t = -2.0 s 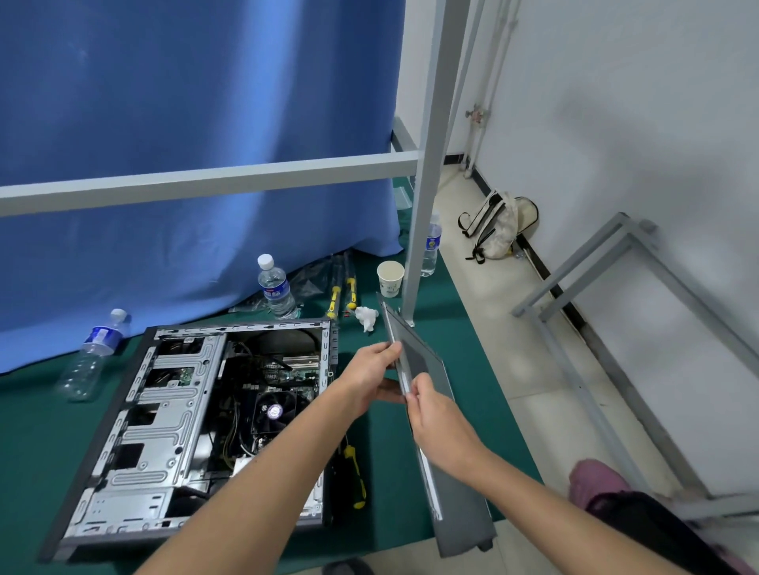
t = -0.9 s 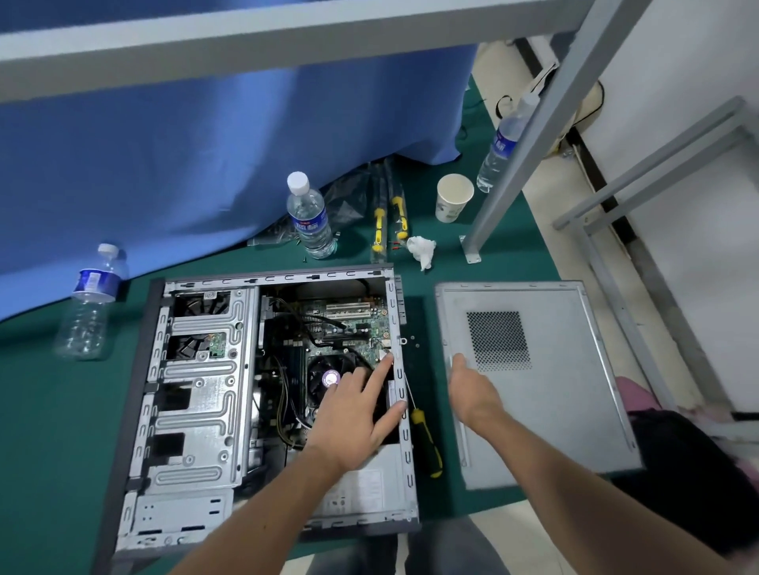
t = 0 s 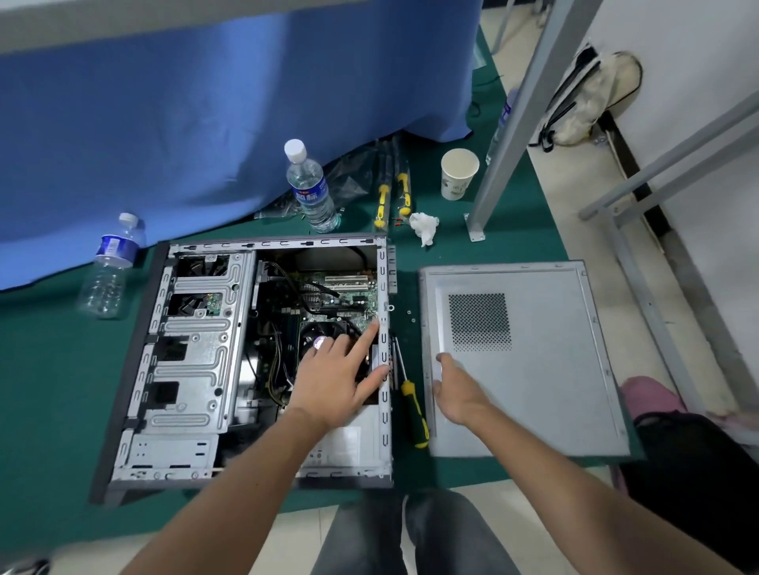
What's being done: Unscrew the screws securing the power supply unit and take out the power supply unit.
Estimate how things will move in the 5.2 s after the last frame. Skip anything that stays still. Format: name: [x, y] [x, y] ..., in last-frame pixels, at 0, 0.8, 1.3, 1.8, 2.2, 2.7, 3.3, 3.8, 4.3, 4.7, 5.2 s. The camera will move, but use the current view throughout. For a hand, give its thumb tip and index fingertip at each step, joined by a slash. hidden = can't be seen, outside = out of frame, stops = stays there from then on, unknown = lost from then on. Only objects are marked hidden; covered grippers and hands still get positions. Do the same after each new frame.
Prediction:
open desktop computer case: [259, 359] [268, 358] [277, 368] [275, 369] [271, 366] stops
yellow and black CPU power cable: hidden [350, 387] [350, 387] [350, 387] [350, 387] [350, 387] [358, 384] [365, 381] hidden hidden hidden
left hand: [382, 362]/[372, 316] [159, 380]/[116, 364] [145, 406]/[134, 430] [242, 343]/[227, 311] [244, 344]/[231, 314] [247, 346]/[233, 316] [350, 395]/[349, 396] [344, 401]/[351, 405] [360, 380]/[366, 369] [359, 373]/[357, 371] [361, 387]/[355, 380]
right hand: [440, 384]/[437, 358] [365, 386]/[390, 339] [381, 387]/[399, 341] [368, 342]/[393, 301] [368, 313]/[386, 272] [375, 314]/[390, 275] [377, 306]/[390, 275] [378, 308]/[389, 275] [377, 308]/[389, 275] [377, 308]/[389, 275] [385, 303]/[401, 281]

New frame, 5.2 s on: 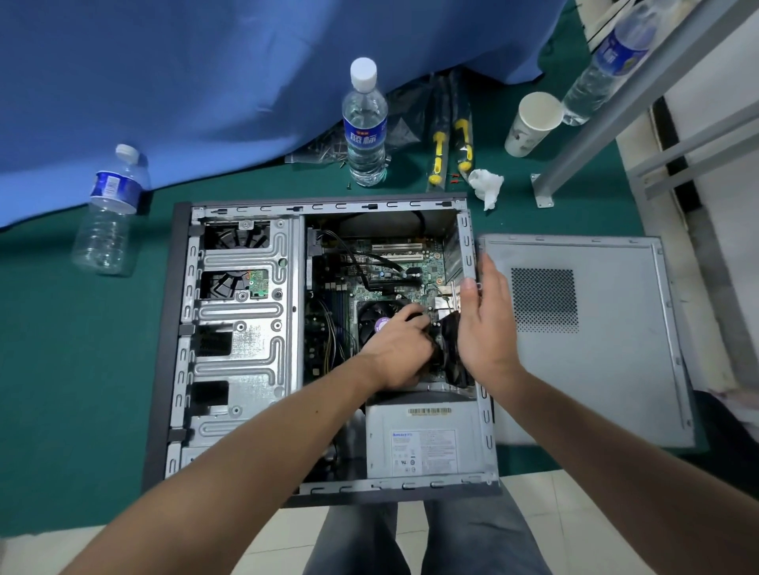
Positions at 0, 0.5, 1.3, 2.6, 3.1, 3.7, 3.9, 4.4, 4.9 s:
left hand: [418, 370]/[410, 361] [416, 358]/[413, 360] [418, 361]/[412, 359] [418, 368]/[412, 361] [418, 358]/[415, 358] [415, 354]/[414, 356] [419, 351]/[416, 352] [422, 358]/[419, 360] [423, 388]/[434, 379]
right hand: [469, 279]/[483, 253] [467, 278]/[474, 255] [468, 278]/[471, 256] stops

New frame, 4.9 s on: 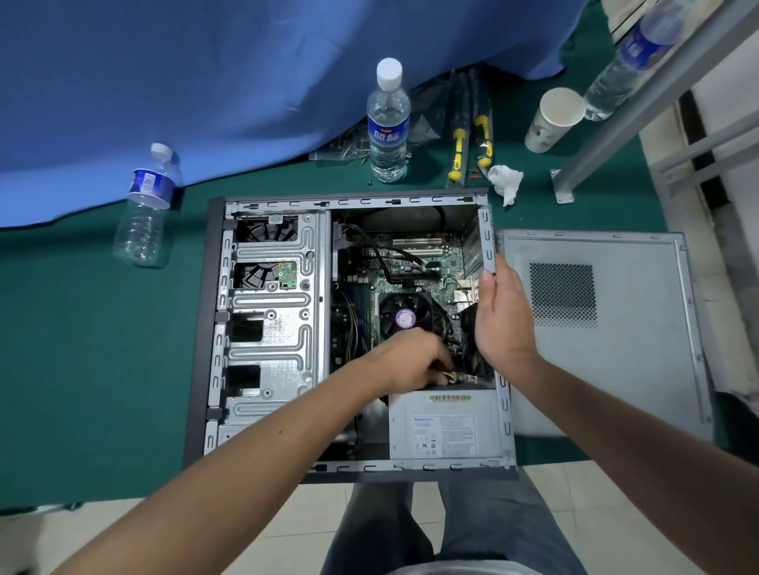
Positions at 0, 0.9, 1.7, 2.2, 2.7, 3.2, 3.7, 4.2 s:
yellow and black CPU power cable: [448, 376] [413, 385] stops
left hand: [443, 377]/[453, 369] [308, 315]/[307, 278] stops
right hand: [487, 272]/[489, 256] [487, 269]/[497, 246] [348, 302]/[352, 290] [363, 296]/[359, 294] [343, 296]/[340, 283] [343, 295]/[342, 284] [344, 294]/[340, 284] [341, 291]/[334, 286]

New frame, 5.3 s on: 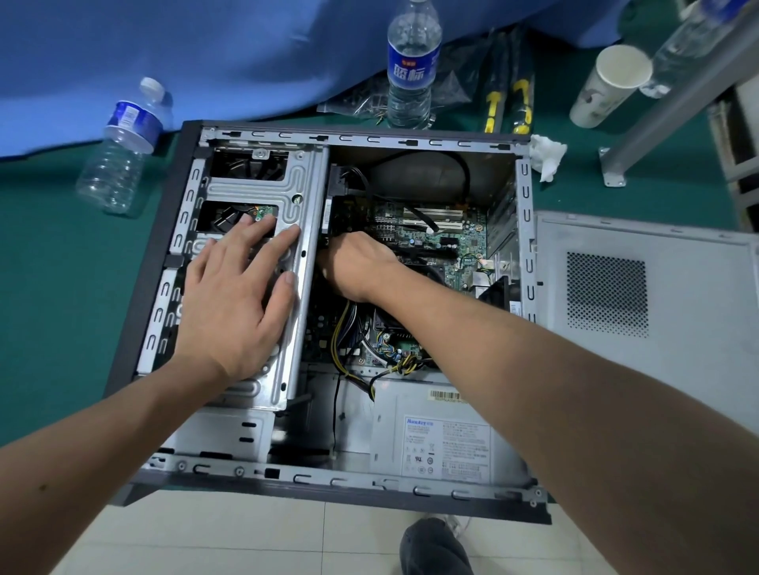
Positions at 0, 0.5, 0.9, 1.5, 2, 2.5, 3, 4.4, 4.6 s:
multicolored main power cable bundle: [342, 332] [343, 332] [342, 329] [381, 353] [389, 366] [354, 370] [348, 349] [346, 328] [346, 328]
left hand: [286, 272]/[291, 229] [285, 272]/[289, 228] [284, 270]/[289, 228] [284, 271]/[290, 230] [283, 270]/[289, 230] [283, 271]/[289, 229] [284, 271]/[289, 229] [287, 271]/[287, 231] [308, 304]/[284, 267]
right hand: [331, 262]/[328, 262] [336, 265]/[331, 262] [332, 271]/[338, 266] [382, 300]/[385, 282] [447, 349]/[452, 359] [355, 370]/[421, 373] [381, 315]/[376, 316] [505, 271]/[503, 231] [565, 345]/[558, 330]

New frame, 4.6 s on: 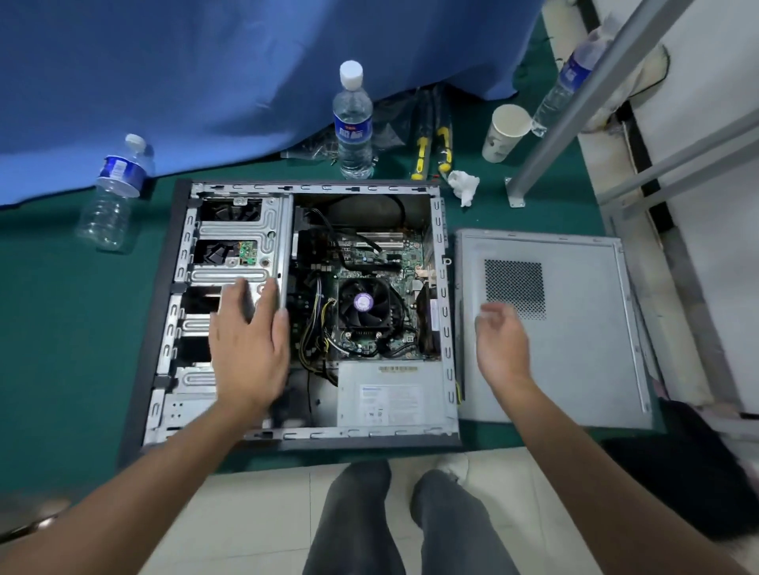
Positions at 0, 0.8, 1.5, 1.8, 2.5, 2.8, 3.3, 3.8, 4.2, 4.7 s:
green and yellow screwdriver: [458, 389] [494, 375] [485, 325] [478, 324] [554, 362] [543, 382] [541, 381] [546, 378] [541, 376] [542, 361]
left hand: [285, 313]/[265, 286] [312, 332]/[270, 306] [393, 355]/[375, 382] stops
right hand: [475, 328]/[472, 318] [498, 410]/[494, 410] [459, 370]/[469, 365] [459, 365]/[465, 364] [567, 382]/[553, 360] [559, 391]/[549, 377] [558, 389]/[544, 376] [569, 387]/[543, 372] [556, 383]/[545, 371] [564, 348]/[542, 357]

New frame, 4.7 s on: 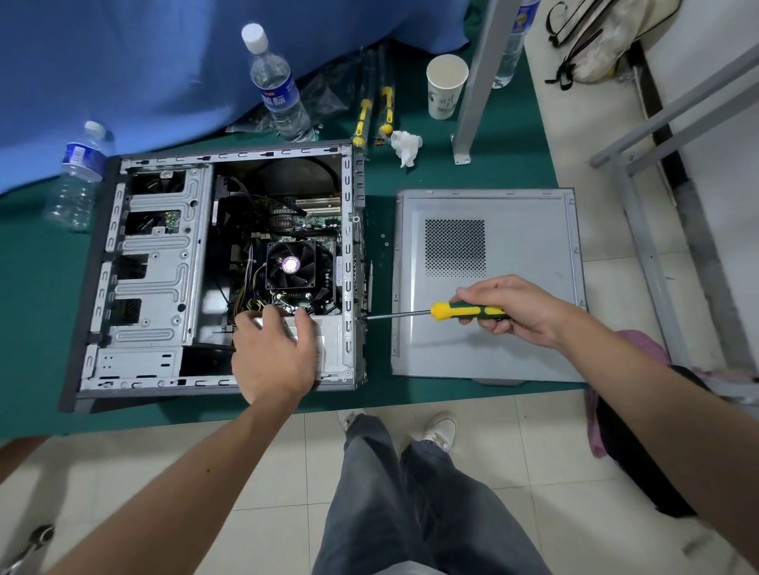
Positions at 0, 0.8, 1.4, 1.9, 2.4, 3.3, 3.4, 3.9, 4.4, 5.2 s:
right hand: [457, 296]/[449, 308] [463, 313]/[461, 304] [466, 316]/[462, 315] [462, 317]/[459, 316] [458, 295]/[461, 312] [468, 301]/[474, 291] [475, 293]/[472, 298] [474, 303]/[473, 326] [474, 300]/[471, 296] [475, 304]/[476, 297]

